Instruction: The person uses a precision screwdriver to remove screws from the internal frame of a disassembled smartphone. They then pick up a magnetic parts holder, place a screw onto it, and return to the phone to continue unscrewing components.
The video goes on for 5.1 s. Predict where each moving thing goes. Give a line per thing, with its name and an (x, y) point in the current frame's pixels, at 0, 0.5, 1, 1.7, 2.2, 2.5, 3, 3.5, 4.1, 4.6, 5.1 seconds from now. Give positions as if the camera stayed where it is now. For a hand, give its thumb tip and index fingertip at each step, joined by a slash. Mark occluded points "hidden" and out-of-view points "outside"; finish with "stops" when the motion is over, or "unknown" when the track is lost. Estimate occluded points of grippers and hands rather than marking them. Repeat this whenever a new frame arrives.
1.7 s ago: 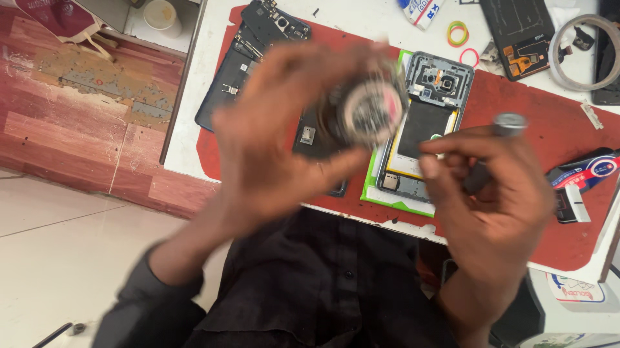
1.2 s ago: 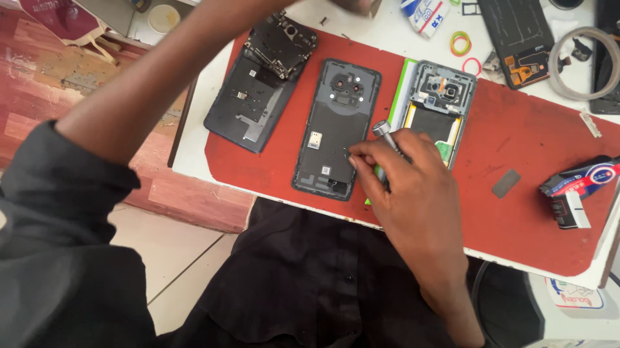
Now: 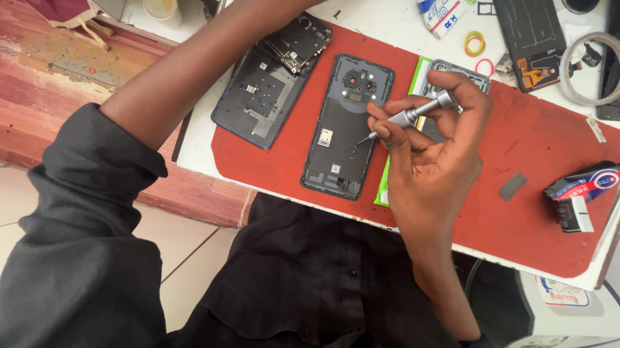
silver precision screwdriver: (408, 117) (556, 142) (518, 178) (471, 193) (472, 193) (475, 193) (476, 199) (475, 204) (474, 201) (462, 211) (446, 208)
right hand: (382, 115)/(437, 75) (557, 145)/outside (519, 181)/(570, 150) (460, 196)/(531, 160) (454, 195)/(530, 162) (456, 195)/(531, 168) (457, 201)/(543, 173) (459, 203)/(548, 183) (459, 202)/(541, 177) (459, 210)/(526, 185) (461, 207)/(463, 198)

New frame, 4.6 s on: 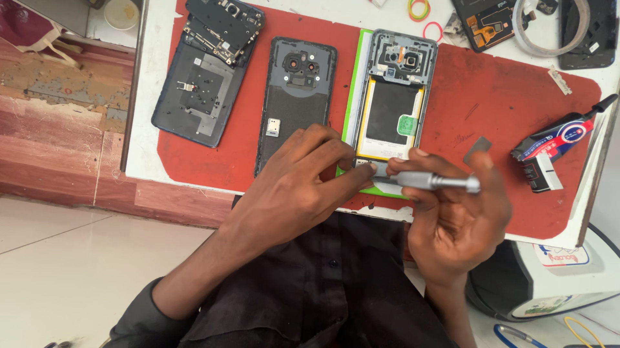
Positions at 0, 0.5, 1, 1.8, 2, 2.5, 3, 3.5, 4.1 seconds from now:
silver precision screwdriver: (424, 181) (406, 179) (400, 186) (394, 185) (399, 188) (397, 185) (400, 187) (392, 185) (456, 142)
left hand: (360, 188)/(370, 168) (354, 192)/(369, 168) (353, 194)/(366, 168) (358, 196)/(357, 160) (352, 204)/(357, 162) (359, 210)/(331, 211) (362, 229)/(321, 225) (360, 209)/(349, 189) (345, 216)/(358, 174)
right hand: (424, 181)/(480, 144) (425, 177)/(414, 167) (400, 182)/(404, 177) (413, 184)/(408, 170) (411, 188)/(410, 175) (410, 186)/(408, 167) (415, 186)/(415, 163) (410, 180)/(403, 159) (422, 149)/(507, 101)

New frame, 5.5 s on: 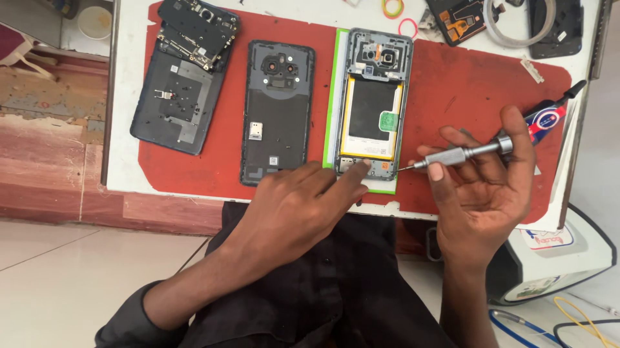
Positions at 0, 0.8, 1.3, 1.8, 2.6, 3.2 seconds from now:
silver precision screwdriver: (456, 156) (461, 164) (455, 181) (443, 184) (435, 188) (451, 175)
left hand: (355, 199)/(360, 167) (367, 192)/(365, 169) (366, 192)/(364, 163) (365, 189)/(360, 130) (352, 199)/(365, 179) (282, 131)/(275, 119)
right hand: (434, 164)/(514, 115) (438, 172)/(514, 126) (427, 186)/(514, 152) (427, 197)/(469, 166) (440, 187)/(456, 170) (434, 171)/(497, 146)

